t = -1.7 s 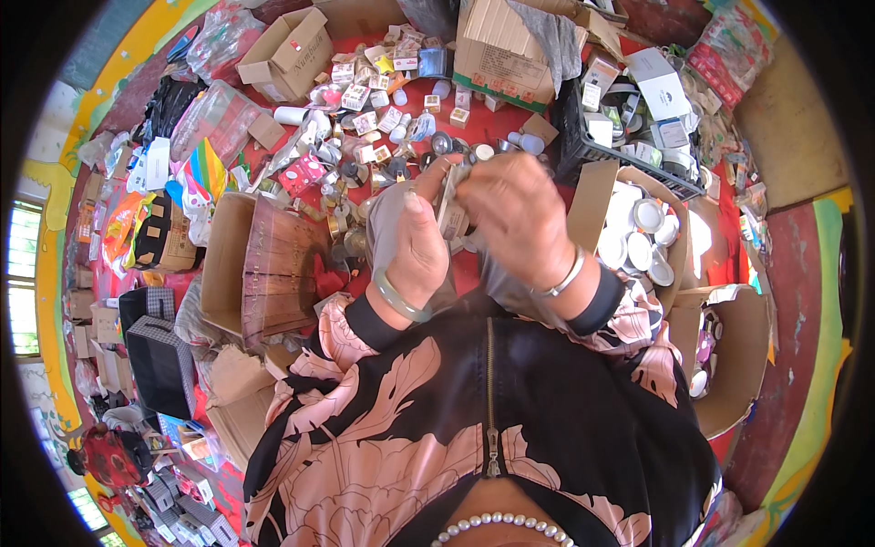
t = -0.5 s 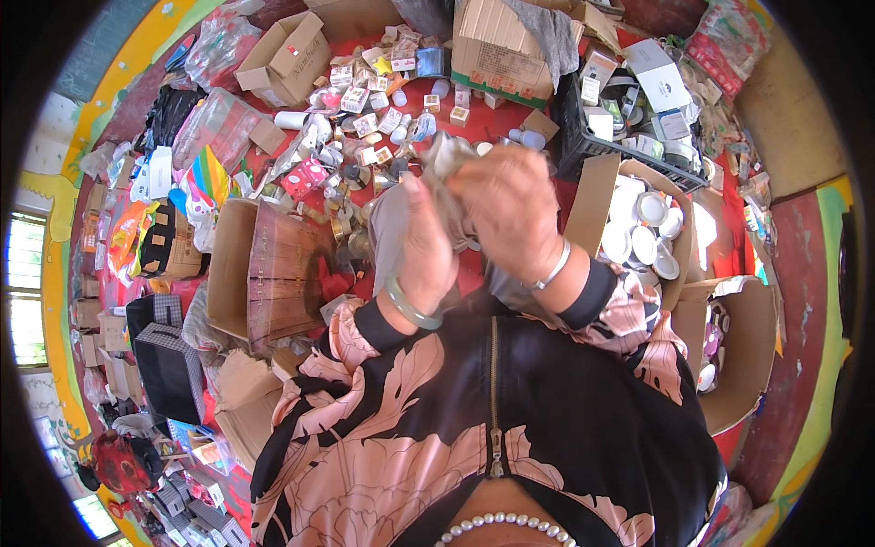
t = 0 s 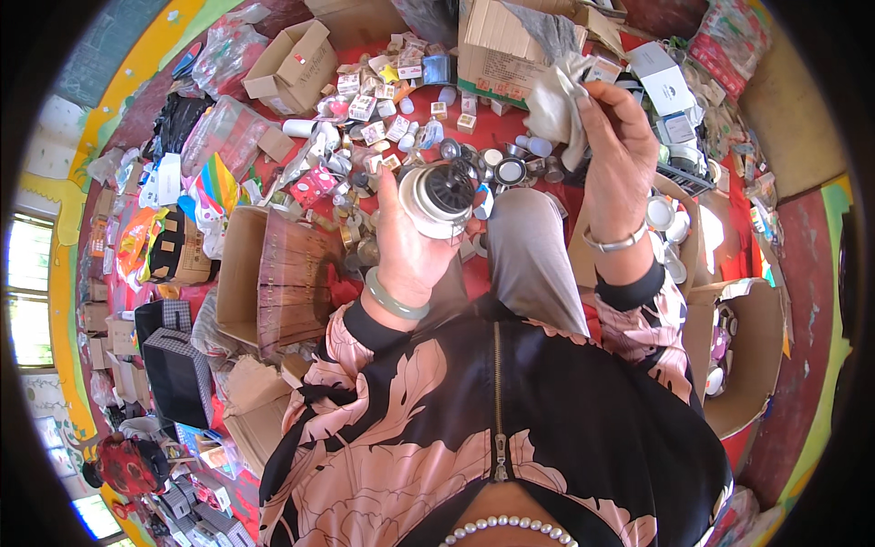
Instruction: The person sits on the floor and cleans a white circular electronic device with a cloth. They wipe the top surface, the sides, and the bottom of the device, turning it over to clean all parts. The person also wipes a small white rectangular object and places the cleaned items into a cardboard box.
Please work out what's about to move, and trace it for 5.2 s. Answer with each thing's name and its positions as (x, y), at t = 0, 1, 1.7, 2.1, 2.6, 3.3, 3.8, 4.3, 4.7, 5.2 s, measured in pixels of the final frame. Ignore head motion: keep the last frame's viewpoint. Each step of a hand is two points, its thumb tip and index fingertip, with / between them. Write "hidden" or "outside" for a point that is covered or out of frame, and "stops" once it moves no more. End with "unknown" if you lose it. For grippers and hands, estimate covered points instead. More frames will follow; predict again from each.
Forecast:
white round downlight with black finned back: (437, 198) (437, 205) (437, 194) (438, 195) (438, 194) (427, 201) (441, 246) (418, 242) (444, 218) (475, 210)
off-white cleaning cloth: (556, 107) (441, 165) (512, 164) (462, 159) (472, 178) (485, 202) (519, 293) (573, 237) (564, 248) (552, 261)
left hand: (382, 170)/(450, 162) (400, 171)/(450, 155) (396, 161)/(451, 155) (399, 171)/(443, 157) (390, 175)/(438, 157) (377, 171)/(436, 156) (374, 160)/(481, 201) (375, 189)/(447, 208) (417, 187)/(439, 187) (447, 175)/(469, 177)
right hand: (579, 105)/(579, 93) (468, 207)/(454, 192) (527, 153)/(525, 139) (479, 184)/(469, 163) (477, 235)/(460, 207) (508, 210)/(498, 191) (523, 203)/(477, 211) (575, 176)/(570, 150) (503, 246)/(494, 213) (483, 241)/(503, 194)

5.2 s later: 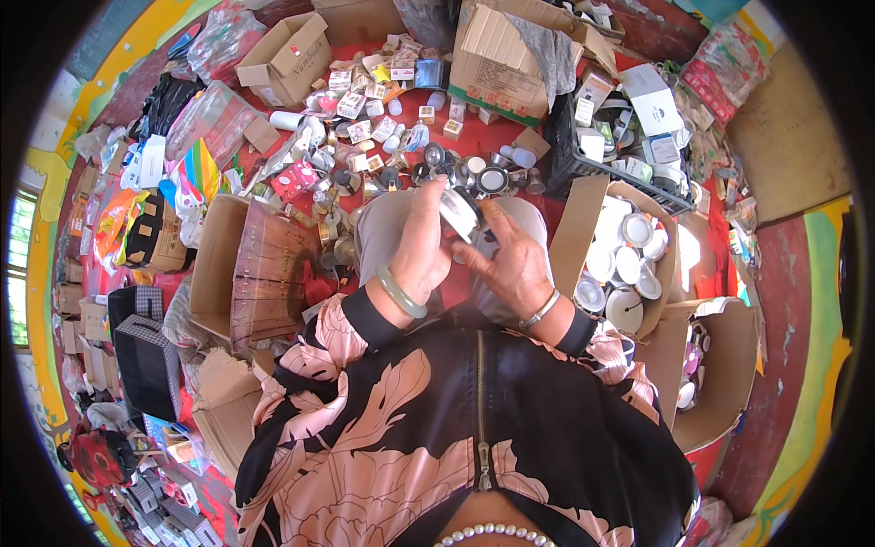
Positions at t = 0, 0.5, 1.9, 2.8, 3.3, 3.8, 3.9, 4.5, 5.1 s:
white round downlight with black finned back: (459, 215) (497, 197) (470, 241) (460, 227) (457, 241) (449, 230) (442, 221) (458, 239) (466, 285)
off-white cleaning cloth: (533, 270) (521, 281) (486, 207) (451, 239) (499, 191) (483, 196) (470, 216) (461, 249) (473, 248)
left hand: (435, 178)/(456, 182) (441, 192)/(461, 180) (432, 246)/(476, 189) (421, 222)/(468, 199) (402, 238)/(482, 201) (384, 224)/(455, 195) (381, 221)/(452, 193) (397, 249)/(466, 205) (431, 275)/(482, 234)
right hand: (465, 245)/(488, 201) (529, 205)/(499, 214) (493, 219)/(495, 195) (475, 249)/(463, 236) (513, 197)/(504, 179) (502, 210)/(487, 198) (500, 223)/(486, 212) (476, 300)/(456, 290) (503, 237)/(497, 222)

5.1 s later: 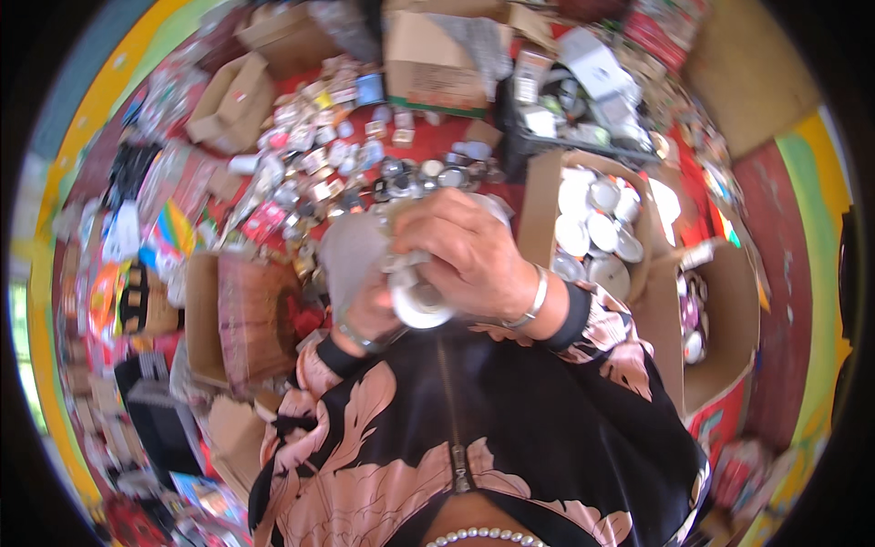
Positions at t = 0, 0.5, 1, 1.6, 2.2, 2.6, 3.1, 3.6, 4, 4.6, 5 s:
white round downlight with black finned back: (422, 293) (502, 230) (702, 189) (622, 263) (598, 279) (616, 276) (598, 283) stops
off-white cleaning cloth: (403, 260) (522, 304) (678, 260) (620, 310) hidden hidden hidden hidden hidden hidden (530, 147)
left hand: (375, 293)/(426, 240) (395, 262)/(446, 168) (432, 131)/(471, 138) (360, 206)/(378, 208) (368, 214)/(383, 218) (373, 217)/(385, 219) (372, 219)/(383, 222) (370, 223)/(382, 225) (370, 227)/(382, 229) (343, 220)/(358, 222) (260, 197)/(272, 197)
right hand: (434, 241)/(418, 230) (530, 241)/(479, 222) (701, 189)/(686, 190) (625, 267)/(621, 272) (602, 286)/(604, 282) (625, 271)/(619, 264) (599, 276)/(594, 264) (612, 249)/(621, 252) (599, 267)/(601, 266) (600, 260)/(605, 257) (536, 143)/(533, 143)

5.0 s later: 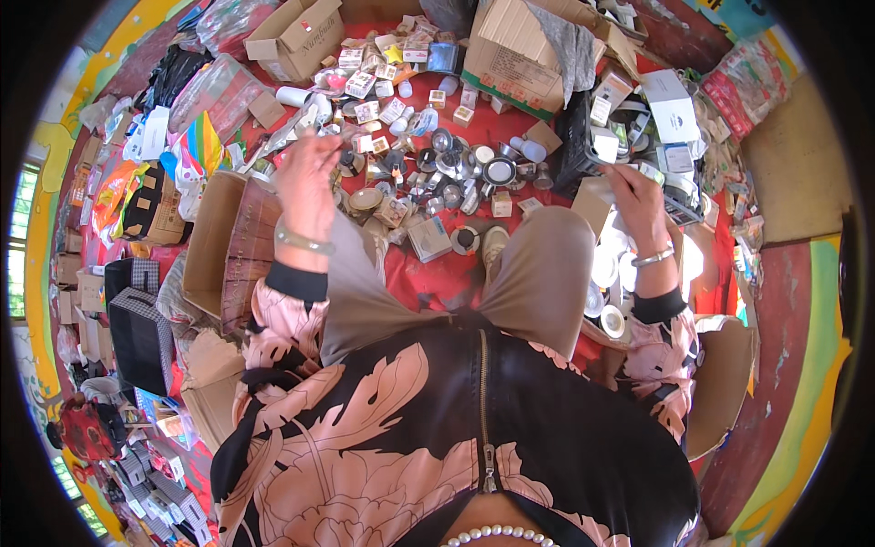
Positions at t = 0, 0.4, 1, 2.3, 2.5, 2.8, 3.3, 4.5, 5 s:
off-white cleaning cloth: (602, 172) (524, 143) (533, 146) (500, 40) (477, 55) (452, 58) (386, 92) (415, 80) (386, 100)
white round downlight with silver reflector: hidden hidden hidden (420, 76) (434, 79) (451, 93) (442, 84) (401, 81) (422, 86)
left hand: (310, 136)/(323, 139) (440, 143)/(432, 147) (453, 172)/(450, 162) (381, 67)/(422, 58) (403, 66)/(436, 59) (423, 81)/(439, 73) (408, 88)/(422, 79) (364, 74)/(395, 65) (392, 89)/(407, 80)
right hand: (609, 170)/(605, 169) (535, 133)/(529, 123) (544, 134)/(537, 125) (527, 48)/(522, 25) (498, 66)/(499, 39) (473, 69)/(470, 50) (421, 104)/(408, 88) (440, 101)/(430, 87) (423, 113)/(411, 99)

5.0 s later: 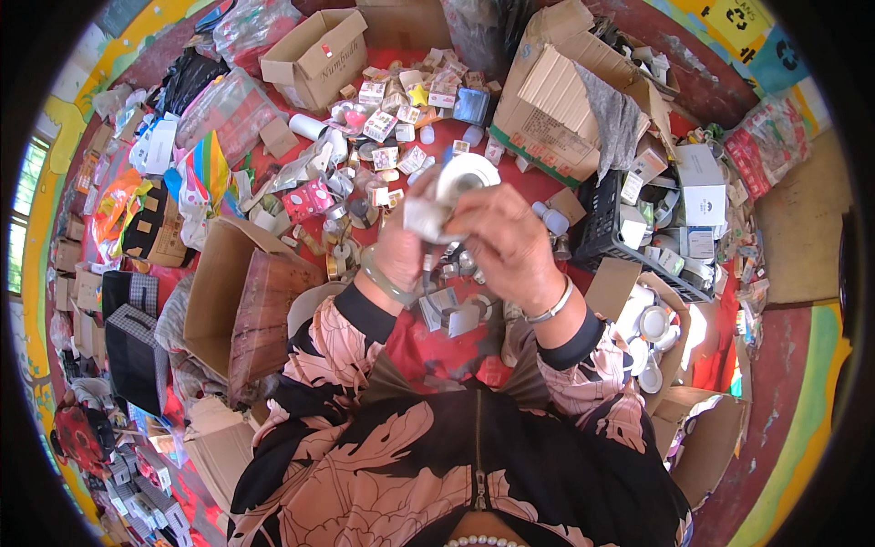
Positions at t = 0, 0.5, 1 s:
off-white cleaning cloth: (427, 219) (572, 161) (472, 218)
white round downlight with silver reflector: (466, 187) (470, 221) (476, 225)
left hand: (432, 192)/(447, 171) (429, 195)/(473, 184) (443, 192)/(481, 194)
right hand: (468, 239)/(459, 227) (588, 170)/(595, 153) (493, 238)/(482, 220)

